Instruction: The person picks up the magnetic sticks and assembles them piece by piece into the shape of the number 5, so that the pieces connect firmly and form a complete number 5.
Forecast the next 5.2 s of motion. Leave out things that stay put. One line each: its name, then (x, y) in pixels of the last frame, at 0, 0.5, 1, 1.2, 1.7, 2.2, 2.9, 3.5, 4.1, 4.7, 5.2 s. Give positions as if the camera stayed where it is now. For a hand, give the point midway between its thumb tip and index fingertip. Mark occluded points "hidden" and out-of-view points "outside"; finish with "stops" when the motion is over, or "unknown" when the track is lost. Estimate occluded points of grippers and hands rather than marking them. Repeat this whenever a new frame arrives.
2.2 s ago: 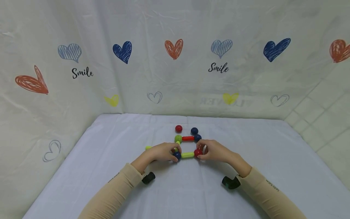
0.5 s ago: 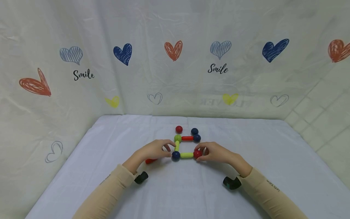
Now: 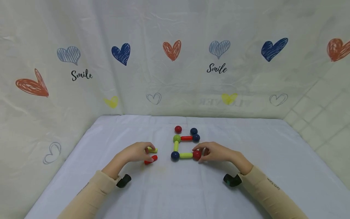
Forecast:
red magnetic stick: (151, 160) (152, 160) (154, 162) (163, 163) (185, 163) (194, 166) (199, 164) stops
left hand: (159, 156) (155, 162) (157, 164) (164, 166) (187, 164) (198, 168) (203, 166) (203, 168) (189, 153) (182, 158) (184, 157)
right hand: (201, 156) (202, 157) (202, 157) (202, 157) (201, 157) (202, 156) (203, 157) (203, 157) (203, 155) (206, 152) (199, 129)

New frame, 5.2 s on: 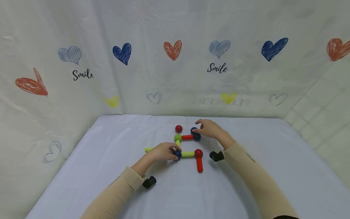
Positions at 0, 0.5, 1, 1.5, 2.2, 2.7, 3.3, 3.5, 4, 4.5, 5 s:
dark blue magnetic ball: (194, 131) (195, 126) (199, 137) (195, 169) (199, 176) stops
left hand: (184, 156) (184, 156) (184, 156) (184, 156) (184, 157) (194, 157) (204, 161) stops
right hand: (199, 128) (198, 127) (202, 138) (199, 170) (203, 179) (204, 180) stops

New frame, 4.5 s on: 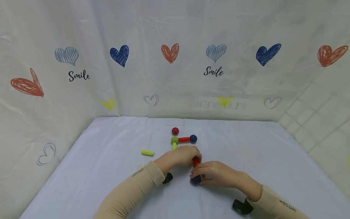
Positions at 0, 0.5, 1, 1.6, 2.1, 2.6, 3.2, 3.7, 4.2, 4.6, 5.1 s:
lime green magnetic stick: (148, 153) (148, 153) (148, 153) (148, 153) (147, 153) (152, 156) (175, 167) (182, 174) stops
left hand: (201, 163) (202, 163) (197, 158) (159, 157) (151, 156) (156, 157) (179, 168) (186, 176) stops
right hand: (201, 182) (202, 181) (202, 181) (201, 177) (200, 175) (201, 169) (200, 166) (198, 166) (198, 166) (199, 166) (196, 178)

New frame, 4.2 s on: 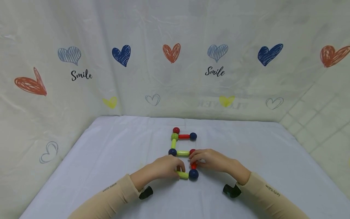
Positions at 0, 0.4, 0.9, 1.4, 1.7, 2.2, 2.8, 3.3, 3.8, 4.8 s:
red magnetic ball: (176, 131) (176, 131) (176, 131) (176, 131) (176, 131) (176, 131) (175, 130) (170, 128) (168, 148) (167, 168)
left hand: (187, 177) (187, 176) (187, 176) (185, 149) (180, 131) (181, 129) (180, 132) (176, 131) (174, 150) (173, 171)
right hand: (199, 166) (199, 166) (196, 178) stops

